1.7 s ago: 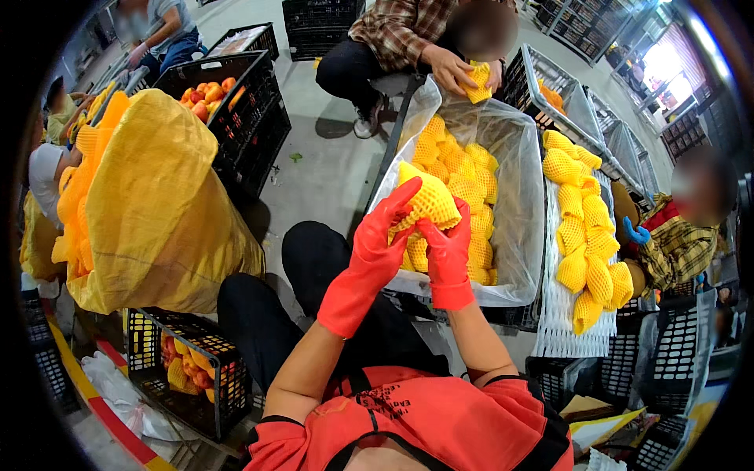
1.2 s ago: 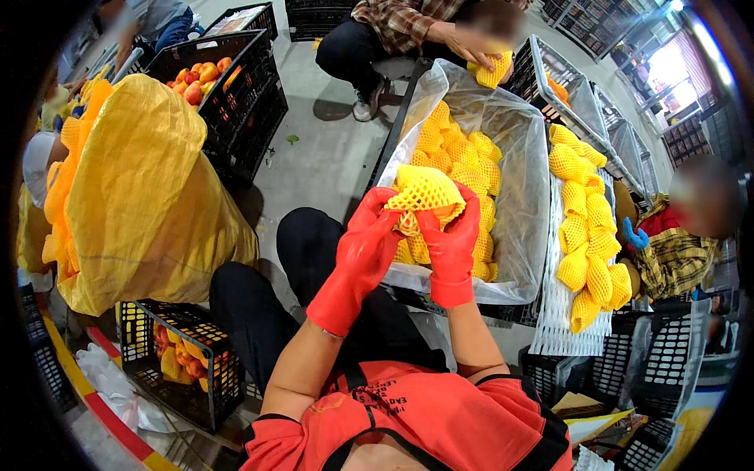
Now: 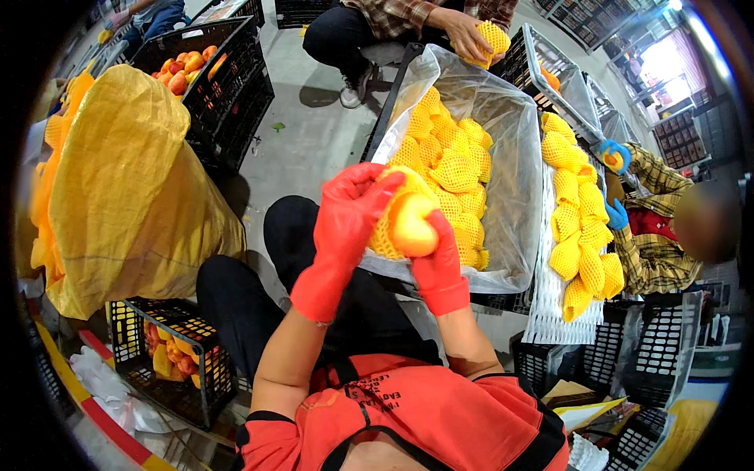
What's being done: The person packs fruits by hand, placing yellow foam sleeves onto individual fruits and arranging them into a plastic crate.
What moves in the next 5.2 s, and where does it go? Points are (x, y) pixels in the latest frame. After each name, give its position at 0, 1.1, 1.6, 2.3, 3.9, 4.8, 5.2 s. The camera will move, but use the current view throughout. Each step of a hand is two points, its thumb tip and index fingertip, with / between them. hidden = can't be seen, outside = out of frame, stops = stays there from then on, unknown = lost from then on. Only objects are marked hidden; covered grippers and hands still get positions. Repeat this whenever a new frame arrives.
fruit in yellow foam sleeve: (405, 217) (491, 225) (554, 286) stops
fruit in yellow foam sleeve: hidden hidden (486, 257) (447, 244) (437, 222) (442, 221) (445, 233)
left hand: (400, 184)/(399, 177) (463, 264)/(465, 240) (375, 195)/(379, 176) (370, 214)/(382, 200) (401, 200)/(401, 191) (406, 205)/(407, 191) (417, 225)/(425, 200)
right hand: (437, 214)/(421, 201) (508, 237)/(522, 216) (565, 303)/(585, 286) (444, 257)/(454, 223) (461, 213)/(455, 189) (458, 219)/(462, 191) (409, 247)/(419, 212)

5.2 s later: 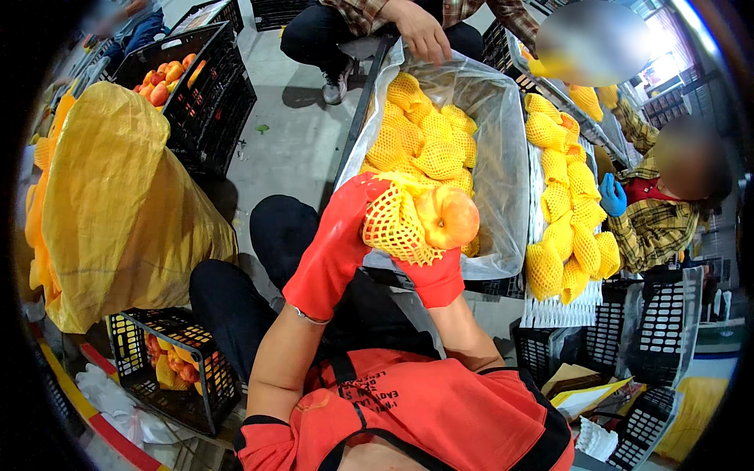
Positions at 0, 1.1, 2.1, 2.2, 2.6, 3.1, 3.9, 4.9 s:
fruit in yellow foam sleeve: (422, 219) (572, 269) stops
fruit in yellow foam sleeve: hidden hidden (423, 157) (430, 159) (386, 185) (404, 153) (417, 152) (385, 185)
left hand: (397, 214)/(402, 188) (415, 224)/(421, 199) (397, 217)/(399, 188) (411, 207)/(398, 154) (395, 213)/(370, 150) (408, 183)/(380, 144) (379, 196)/(396, 165) (339, 145)/(338, 142)
right hand: (393, 237)/(401, 202) (562, 284)/(594, 266) (412, 159)/(434, 139) (437, 144)/(422, 144) (409, 158)/(390, 143) (431, 164)/(422, 133) (398, 186)/(444, 129) (423, 179)/(401, 153)

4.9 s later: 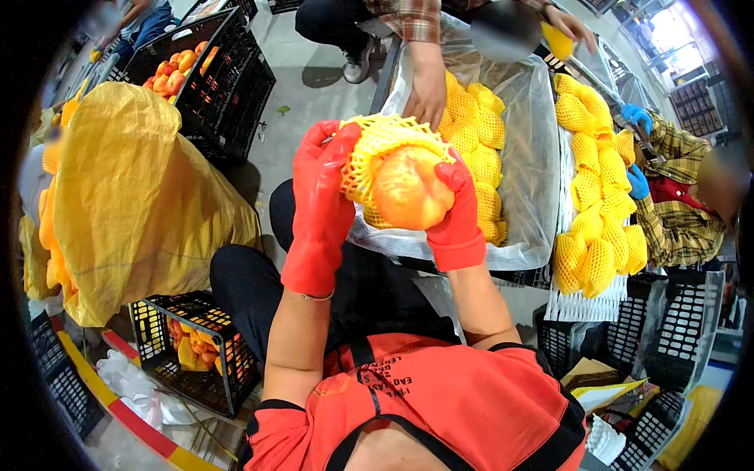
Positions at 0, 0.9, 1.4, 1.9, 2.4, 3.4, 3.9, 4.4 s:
fruit in yellow foam sleeve: (401, 174) (455, 184) (629, 212) (634, 221) stops
fruit in yellow foam sleeve: hidden hidden (434, 203) (434, 203) (442, 188) (408, 181) (402, 199) (424, 203)
left hand: (353, 130)/(352, 126) (451, 232)/(466, 204) (391, 200)/(400, 184) (384, 198)/(388, 180) (396, 202)/(397, 178) (394, 197)/(408, 172) (384, 163)/(393, 156) (365, 157)/(374, 153)
right hand: (445, 164)/(421, 135) (502, 177)/(490, 152) (640, 223)/(645, 214) (445, 196)/(446, 173) (438, 193)/(448, 163) (392, 207)/(421, 161) (432, 183)/(421, 164) (446, 197)/(442, 166)

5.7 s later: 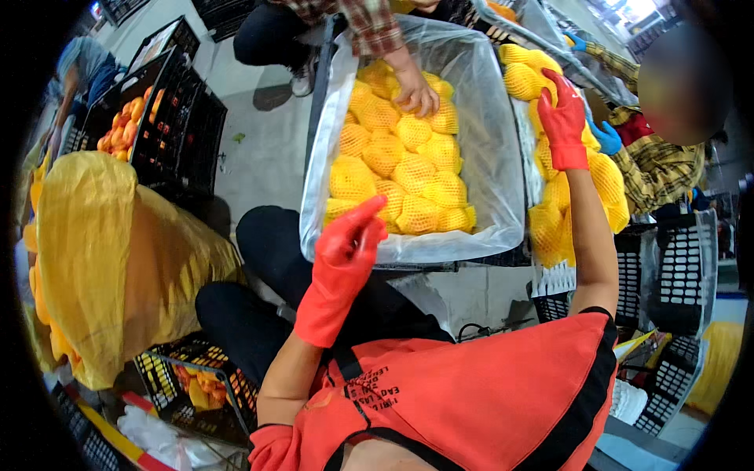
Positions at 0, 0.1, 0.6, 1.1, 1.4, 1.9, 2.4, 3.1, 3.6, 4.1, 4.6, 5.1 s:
fruit in yellow foam sleeve: (351, 179) (351, 179) (353, 173) (376, 174) (344, 200) (359, 198) (351, 224) (357, 222) (562, 163) (591, 137) hidden hidden
fruit in yellow foam sleeve: (342, 212) (342, 212) (342, 212) (342, 212) (342, 212) (342, 212) (342, 212) (342, 212) (342, 212) (342, 212) (341, 214) (348, 188)
left hand: (372, 224)/(377, 199) (334, 212)/(332, 188) (279, 240)/(277, 222) (372, 228)/(337, 189) (340, 217)/(318, 193) (335, 212)/(340, 194) (336, 203)/(330, 204) (349, 216)/(337, 212) (361, 234)/(365, 215) (359, 235)/(362, 215) (313, 231)/(314, 213) (376, 224)/(358, 183)
right hand: (541, 94)/(541, 74) (467, 128)/(457, 109) (346, 178)/(362, 153) (399, 153)/(369, 151) (376, 200)/(382, 165) (357, 209)/(385, 169) (372, 207)/(372, 175) (373, 213)/(394, 164) (575, 165)/(579, 148) (587, 128)/(601, 110) (347, 232)/(349, 198) (381, 171)/(381, 143)

